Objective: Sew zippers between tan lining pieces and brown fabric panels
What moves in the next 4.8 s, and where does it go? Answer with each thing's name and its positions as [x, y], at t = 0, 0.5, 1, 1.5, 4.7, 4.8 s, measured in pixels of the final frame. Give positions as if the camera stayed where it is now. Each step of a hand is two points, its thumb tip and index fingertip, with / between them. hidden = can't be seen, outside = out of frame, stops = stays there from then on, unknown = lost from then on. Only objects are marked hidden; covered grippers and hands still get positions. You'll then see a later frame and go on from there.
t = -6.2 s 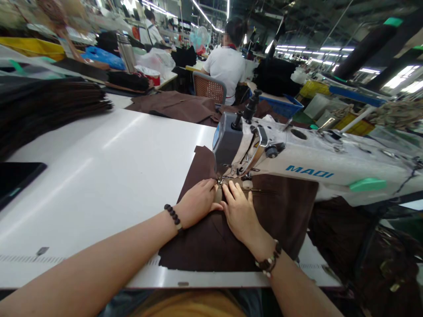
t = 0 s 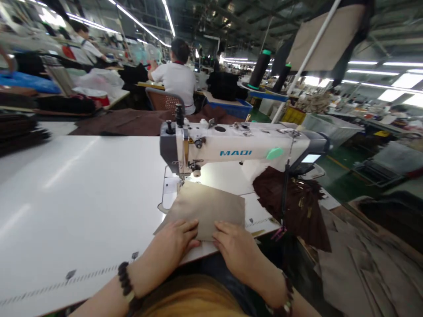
tan lining piece: [206, 211] [206, 210] [209, 213] [214, 228] hidden hidden
brown zipper: hidden hidden hidden hidden [303, 194] [324, 200]
left hand: [195, 239]/[198, 236] [169, 228]/[167, 231] [172, 221]/[171, 220] [183, 209]/[189, 203] unknown
right hand: [215, 242]/[210, 240] [217, 237]/[225, 245] [221, 232]/[222, 237] [194, 224]/[185, 213] [312, 175]/[307, 175] [339, 178]/[333, 181]

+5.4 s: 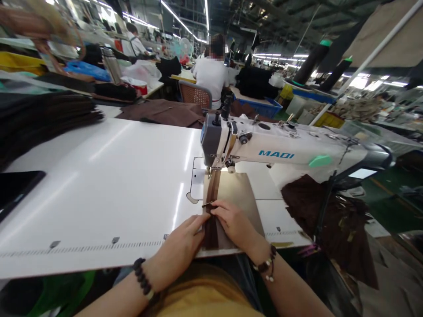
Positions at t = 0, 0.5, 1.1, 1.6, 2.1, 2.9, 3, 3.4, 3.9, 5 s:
tan lining piece: [233, 203] [232, 205] [233, 211] [231, 209] [232, 218] [236, 228] [236, 227] [237, 228] [238, 225] [237, 212]
brown zipper: [211, 207] [211, 211] [213, 209] [211, 209] [213, 220] [214, 231] [214, 230] [215, 231] [215, 228] [216, 213]
left hand: [202, 233]/[210, 234] [203, 235]/[204, 243] [204, 236]/[206, 240] [201, 235]/[205, 240] [209, 248]/[208, 254] [211, 261]/[210, 263] [208, 238]/[210, 237] [209, 202]/[213, 193] [210, 202]/[213, 191] [216, 251]/[221, 246]
right hand: [217, 213]/[208, 214] [219, 201]/[213, 203] unknown

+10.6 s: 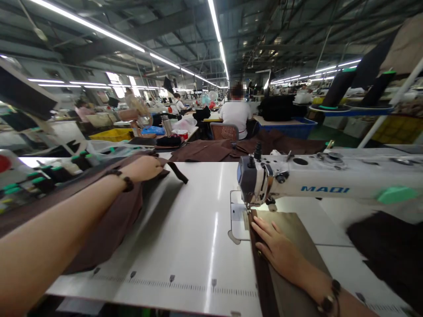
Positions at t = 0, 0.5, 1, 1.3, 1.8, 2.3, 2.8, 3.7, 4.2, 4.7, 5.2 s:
tan lining piece: [291, 257] [292, 265] [292, 266] [294, 268] [293, 268] [299, 256] [296, 247] [286, 230] [287, 233] [288, 236] [290, 240]
brown zipper: [260, 262] [262, 266] [261, 263] [263, 265] [264, 267] [278, 316] hidden hidden hidden hidden hidden
brown fabric panel with slot: [116, 216] [172, 230] [186, 226] [187, 231] [190, 230] [208, 240] [207, 244] [207, 244] [207, 244] [209, 240] [204, 242]
black smartphone: [107, 236] [107, 236] [107, 236] [107, 236] [107, 236] [107, 236] [112, 224] [135, 216] [135, 212] [125, 220] [125, 220]
left hand: [164, 167]/[158, 172] [197, 240]/[200, 220] [236, 288]/[235, 240] [230, 307]/[235, 253] [227, 265]/[239, 249] [208, 226]/[210, 211] [126, 228]/[121, 223] [128, 229]/[132, 208] [136, 222]/[132, 205] [230, 306]/[238, 269] outside/[240, 257]
right hand: [258, 243]/[251, 225] [260, 242]/[251, 224] [259, 243]/[252, 224] [260, 243]/[252, 223] [261, 242]/[252, 223] [266, 242]/[254, 226] stops

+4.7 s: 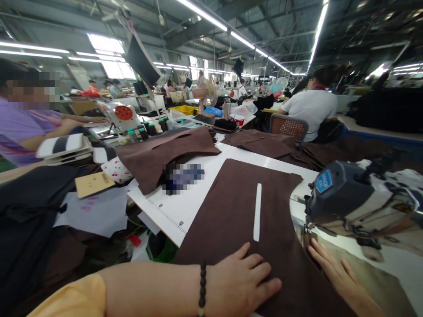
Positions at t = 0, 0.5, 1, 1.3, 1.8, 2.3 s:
tan lining piece: [368, 296] [374, 305] outside outside outside outside
brown fabric panel with slot: [245, 231] [239, 230] [237, 212] [240, 207] [249, 199] [249, 198]
left hand: [267, 315]/[284, 286] outside/[286, 273] [270, 269]/[286, 264] [294, 256]/[305, 255] [308, 253]/[316, 261] [306, 255]/[304, 263]

